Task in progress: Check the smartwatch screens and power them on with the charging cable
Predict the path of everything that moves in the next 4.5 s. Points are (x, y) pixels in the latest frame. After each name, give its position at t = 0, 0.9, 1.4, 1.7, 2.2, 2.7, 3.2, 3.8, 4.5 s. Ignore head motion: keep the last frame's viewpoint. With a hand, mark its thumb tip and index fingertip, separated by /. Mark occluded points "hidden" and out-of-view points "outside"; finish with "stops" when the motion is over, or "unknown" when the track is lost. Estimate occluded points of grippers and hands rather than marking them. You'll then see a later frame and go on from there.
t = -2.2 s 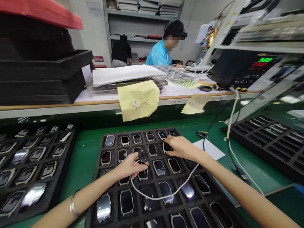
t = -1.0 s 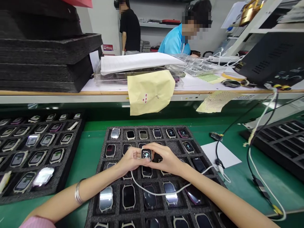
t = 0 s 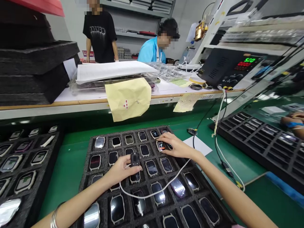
white charging cable with black puck: (153, 195) (151, 197) (150, 195) (150, 195) (150, 194) (150, 195) (150, 194) (144, 196) (144, 193)
smartwatch: (144, 150) (132, 154) (133, 159) (133, 159) (132, 158) (132, 159) (140, 147) (143, 146) (146, 145)
smartwatch: (129, 152) hidden hidden hidden hidden hidden hidden (129, 152) (118, 163)
left hand: (142, 167)/(142, 161) (138, 159)/(137, 159) (138, 162)/(135, 162) (139, 164)/(136, 163) (139, 160)/(136, 161) (139, 162)/(137, 162) (138, 165)/(137, 159) (126, 173)/(128, 163) (124, 165)/(123, 166)
right hand: (162, 149)/(157, 141) (135, 161)/(130, 152) (135, 164)/(129, 154) (136, 163)/(129, 154) (135, 164)/(128, 152) (134, 165)/(129, 152) (140, 154)/(137, 144) (129, 158)/(127, 149) (121, 168)/(114, 159)

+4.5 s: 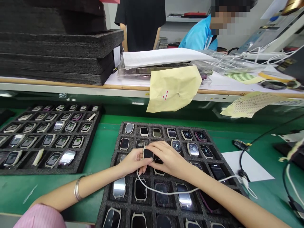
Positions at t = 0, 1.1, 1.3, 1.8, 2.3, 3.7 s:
white charging cable with black puck: (173, 193) (174, 192) (174, 193) (174, 193) (171, 183) (165, 183)
smartwatch: (148, 154) (149, 157) (149, 157) (149, 158) (160, 147) (157, 145)
smartwatch: (140, 144) (140, 144) (140, 144) (140, 144) (140, 144) (136, 157)
left hand: (155, 158)/(151, 159) (155, 159)/(152, 161) (155, 160)/(152, 161) (156, 162)/(152, 162) (146, 166)/(145, 161) (142, 159)/(138, 162)
right hand: (150, 160)/(144, 150) (150, 164)/(146, 150) (149, 164)/(146, 150) (150, 164)/(146, 152) (158, 150)/(155, 140) (137, 164)/(135, 151)

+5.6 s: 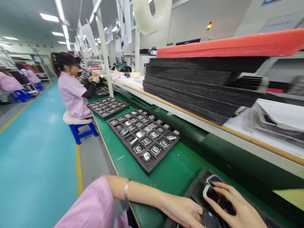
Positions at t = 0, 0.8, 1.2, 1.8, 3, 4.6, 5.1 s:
black foam tray of smartwatches: (223, 209) (223, 209) (223, 209) outside outside outside outside
smartwatch: (211, 195) outside outside outside outside (216, 194) (216, 194)
smartwatch: outside outside outside outside outside (235, 211) outside
right hand: (209, 193)/(209, 190) outside/(211, 216) outside/(205, 217) outside outside (232, 215)/(231, 204) outside

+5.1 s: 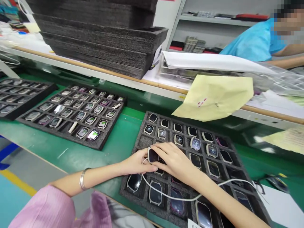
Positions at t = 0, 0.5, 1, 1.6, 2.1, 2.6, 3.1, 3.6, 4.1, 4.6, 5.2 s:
white charging cable with black puck: (183, 199) (179, 194) (179, 193) (179, 192) (179, 192) (178, 192) (178, 192) (182, 195) (181, 195) (179, 192) (178, 192)
smartwatch: (152, 155) (150, 156) (151, 158) (151, 158) (151, 158) (151, 157) (154, 139) (147, 144) stops
smartwatch: (160, 146) (160, 146) (160, 146) (160, 146) (160, 146) (160, 147) (159, 147) (159, 148) (154, 154) (152, 157) (151, 159)
left hand: (158, 169)/(157, 156) (156, 161)/(152, 162) (157, 161)/(153, 161) (157, 161)/(155, 160) (157, 160)/(156, 159) (156, 161)/(155, 159) (159, 172)/(156, 162) (159, 167)/(157, 160) (159, 169)/(156, 158) (158, 161)/(154, 161) (157, 162)/(155, 160)
right hand: (154, 163)/(151, 148) (151, 161)/(150, 150) (151, 164)/(150, 151) (151, 165)/(150, 150) (151, 164)/(150, 150) (151, 163)/(150, 150) (150, 146)/(151, 137) (160, 155)/(161, 148) (155, 159)/(154, 149) (153, 163)/(150, 152) (152, 166)/(151, 152)

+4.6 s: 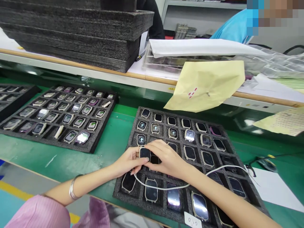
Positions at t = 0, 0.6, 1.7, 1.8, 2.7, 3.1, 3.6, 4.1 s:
white charging cable with black puck: (173, 188) (173, 187) (185, 197) (187, 202) (189, 203) (186, 201) (187, 203) (187, 204)
smartwatch: (145, 154) (144, 157) (156, 144) stops
smartwatch: (172, 147) (172, 147) (173, 150) (173, 150) (163, 153) (162, 153) (163, 155) (163, 156)
left hand: (150, 158)/(148, 158) (150, 160)/(149, 157) (164, 161)/(158, 156) (170, 160)/(163, 155) (169, 157)/(164, 157) (169, 157)/(163, 157) (170, 159)/(165, 157) (170, 160)/(166, 158)
right hand: (146, 161)/(143, 149) (146, 164)/(143, 149) (172, 154)/(170, 146) (172, 154)/(170, 146) (161, 159)/(159, 148) (161, 159)/(159, 148) (161, 161)/(159, 148) (161, 162)/(160, 150)

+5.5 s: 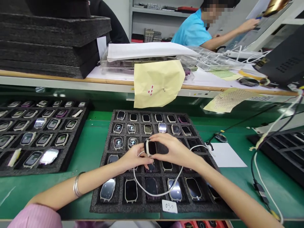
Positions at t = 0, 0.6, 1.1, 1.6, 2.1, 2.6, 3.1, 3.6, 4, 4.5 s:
white charging cable with black puck: (164, 194) (162, 192) (161, 193) (162, 194) (161, 195) (161, 196) (162, 197) (160, 190) (162, 186) (170, 193)
smartwatch: (151, 148) (146, 150) (146, 152) (148, 154) (146, 154) (147, 155) (148, 155) (165, 142) (166, 146) hidden
left hand: (156, 161)/(154, 151) (153, 154)/(151, 155) (153, 158)/(151, 155) (153, 159)/(150, 156) (153, 159)/(151, 156) (152, 160)/(150, 158) (154, 160)/(153, 156) (157, 161)/(157, 158) (157, 147)/(152, 151) (167, 147)/(166, 152)
right hand: (154, 153)/(151, 142) (148, 155)/(145, 145) (148, 159)/(145, 146) (148, 161)/(146, 148) (148, 162)/(146, 149) (148, 163)/(147, 149) (150, 162)/(148, 148) (163, 151)/(162, 141) (181, 150)/(176, 142) (174, 153)/(172, 142)

